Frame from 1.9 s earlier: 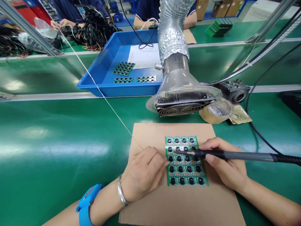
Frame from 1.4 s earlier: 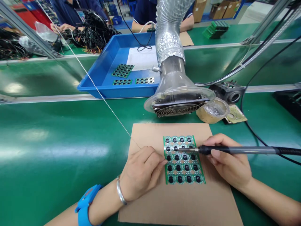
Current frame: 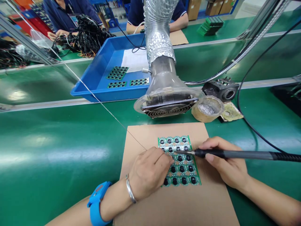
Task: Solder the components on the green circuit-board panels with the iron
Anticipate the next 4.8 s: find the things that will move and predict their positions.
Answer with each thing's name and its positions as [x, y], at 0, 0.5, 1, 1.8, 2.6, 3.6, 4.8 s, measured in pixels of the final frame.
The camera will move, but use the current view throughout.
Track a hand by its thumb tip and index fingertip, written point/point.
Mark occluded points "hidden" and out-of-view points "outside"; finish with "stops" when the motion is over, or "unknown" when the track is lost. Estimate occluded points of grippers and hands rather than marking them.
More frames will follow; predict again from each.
grey and black soldering iron: [229, 154] [236, 168] [236, 183] [243, 154] hidden [252, 153] [255, 154]
thin silver solder wire: [114, 117] [112, 126] [95, 128] [104, 131] [107, 128] [117, 119] [121, 117]
left hand: [169, 161]/[168, 162] [172, 177]/[172, 175] [163, 182]/[168, 179] [168, 180]/[169, 184] [169, 179]/[169, 183] [181, 175]/[181, 178] [180, 172]/[180, 175]
right hand: [206, 152]/[202, 149] [212, 165]/[203, 157] [206, 169]/[199, 170] [215, 151]/[213, 148] unknown

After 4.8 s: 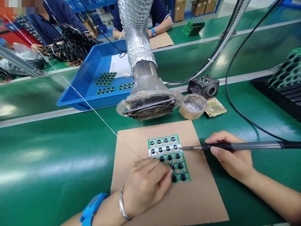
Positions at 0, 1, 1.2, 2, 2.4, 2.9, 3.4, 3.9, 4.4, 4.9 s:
grey and black soldering iron: [234, 146] [205, 161] [205, 162] [210, 159] [217, 158] [216, 158] [216, 159] [217, 159] [226, 157] [227, 157]
thin silver solder wire: [106, 124] [91, 137] [94, 136] [92, 137] [109, 126] [103, 129] [101, 131] [101, 129] [115, 122] [111, 119]
left hand: [168, 171]/[169, 174] [144, 186]/[145, 190] [145, 184]/[146, 187] [145, 186]/[145, 189] [160, 184]/[159, 188] [157, 179]/[158, 182] [157, 178]/[158, 182] [156, 177]/[159, 180] [169, 177]/[168, 181] [168, 170]/[167, 173]
right hand: [211, 146]/[208, 143] [185, 160]/[182, 158] [186, 160]/[183, 159] [191, 158]/[188, 155] [197, 155]/[195, 151] [194, 157]/[192, 155] [195, 159]/[194, 157] [195, 159]/[194, 157] [207, 155]/[204, 151] [203, 155]/[201, 154]

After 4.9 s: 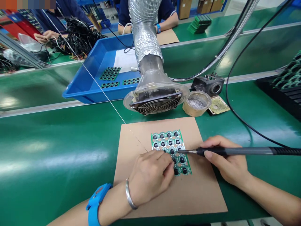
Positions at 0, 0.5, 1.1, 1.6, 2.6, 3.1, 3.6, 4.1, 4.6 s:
grey and black soldering iron: [229, 151] [228, 152] [241, 149] [240, 151] [240, 152] [245, 149] [238, 149] [244, 150] [240, 149]
thin silver solder wire: [117, 111] [115, 113] [111, 113] [115, 112] [117, 109] [112, 108] [111, 106] [114, 108] [117, 111]
left hand: [170, 163]/[170, 166] [170, 163]/[169, 167] [173, 168]/[176, 170] [177, 164]/[178, 162] [177, 161]/[178, 160] [159, 181]/[158, 131] [158, 173]/[157, 130] [169, 171]/[171, 172] [177, 159]/[174, 163]
right hand: [205, 150]/[203, 148] [206, 151]/[204, 149] [220, 148]/[217, 145] [215, 149]/[213, 147] [216, 150]/[214, 148] [220, 145]/[218, 137] [214, 143]/[212, 136] [220, 146]/[217, 143] [216, 148]/[214, 146]

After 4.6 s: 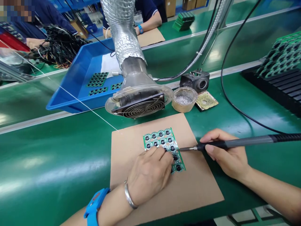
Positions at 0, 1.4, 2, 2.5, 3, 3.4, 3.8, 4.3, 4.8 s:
grey and black soldering iron: [228, 144] [204, 192] [204, 163] [201, 163] [201, 164] [202, 164] [215, 159] [213, 159] [212, 161]
thin silver solder wire: [103, 119] [51, 154] [61, 150] [63, 149] [64, 147] [64, 147] [68, 143] [72, 138] [69, 139]
left hand: [169, 161]/[167, 165] [137, 198]/[141, 197] [131, 202]/[132, 207] [130, 202]/[131, 209] [130, 205]/[130, 212] [131, 200]/[131, 208] [137, 205]/[138, 214] [144, 198]/[141, 209] [145, 197]/[142, 208]
right hand: [206, 145]/[204, 143] [182, 180]/[176, 184] [184, 161]/[183, 159] [182, 162]/[180, 160] [183, 163]/[180, 162] [184, 163]/[181, 162] [195, 158]/[194, 156] [191, 157]/[190, 156] [192, 159]/[191, 159]

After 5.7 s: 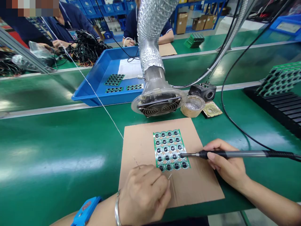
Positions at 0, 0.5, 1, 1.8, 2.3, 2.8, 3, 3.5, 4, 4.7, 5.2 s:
grey and black soldering iron: [227, 154] [226, 156] [226, 156] [238, 154] [236, 156] [236, 156] [236, 156] [240, 157] [220, 169] [212, 172] [212, 172]
thin silver solder wire: [111, 117] [109, 120] [109, 121] [110, 120] [118, 116] [119, 116] [119, 117] [119, 115] [88, 130] [96, 131] [97, 131]
left hand: [166, 182]/[161, 192] [167, 175]/[164, 183] [166, 177]/[163, 185] [169, 181]/[164, 189] [177, 172]/[172, 180] [177, 170]/[172, 178] [177, 171]/[171, 179] [177, 171]/[172, 178] [147, 191]/[149, 192] [152, 190]/[153, 190] [153, 192]/[154, 193]
right hand: [210, 152]/[207, 151] [206, 154]/[205, 153] [206, 155]/[205, 154] [218, 153]/[215, 152] [216, 153]/[214, 152] [216, 153]/[215, 153] [214, 154]/[213, 153] [219, 155]/[217, 153] [200, 168]/[200, 165] [193, 169]/[192, 168] [193, 171]/[192, 169]

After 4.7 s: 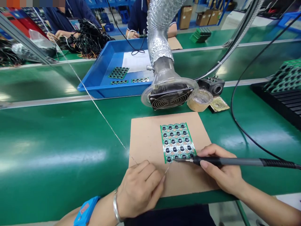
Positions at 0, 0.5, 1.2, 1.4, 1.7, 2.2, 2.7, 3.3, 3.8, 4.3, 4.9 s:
grey and black soldering iron: [221, 161] [221, 162] [221, 162] [228, 161] [235, 160] [231, 162] [232, 163] [231, 163] [248, 160] [241, 161] [242, 162]
thin silver solder wire: [106, 120] [107, 120] [108, 120] [108, 120] [122, 115] [116, 116] [116, 116] [114, 115] [121, 113] stops
left hand: [161, 178]/[162, 178] [162, 179]/[163, 181] [162, 178]/[163, 179] [163, 179]/[163, 181] [175, 179]/[173, 181] [173, 173]/[173, 176] [173, 175]/[172, 178] [173, 174]/[174, 174] [181, 173]/[183, 170] [184, 169]/[185, 169] [185, 168]/[186, 166]
right hand: [201, 160]/[201, 158] [201, 162]/[201, 159] [202, 162]/[200, 159] [208, 159]/[207, 157] [214, 157]/[214, 155] [211, 159]/[210, 157] [210, 160]/[210, 158] [210, 161]/[209, 158] [226, 157]/[223, 155] [219, 158]/[218, 156] [220, 160]/[220, 159]

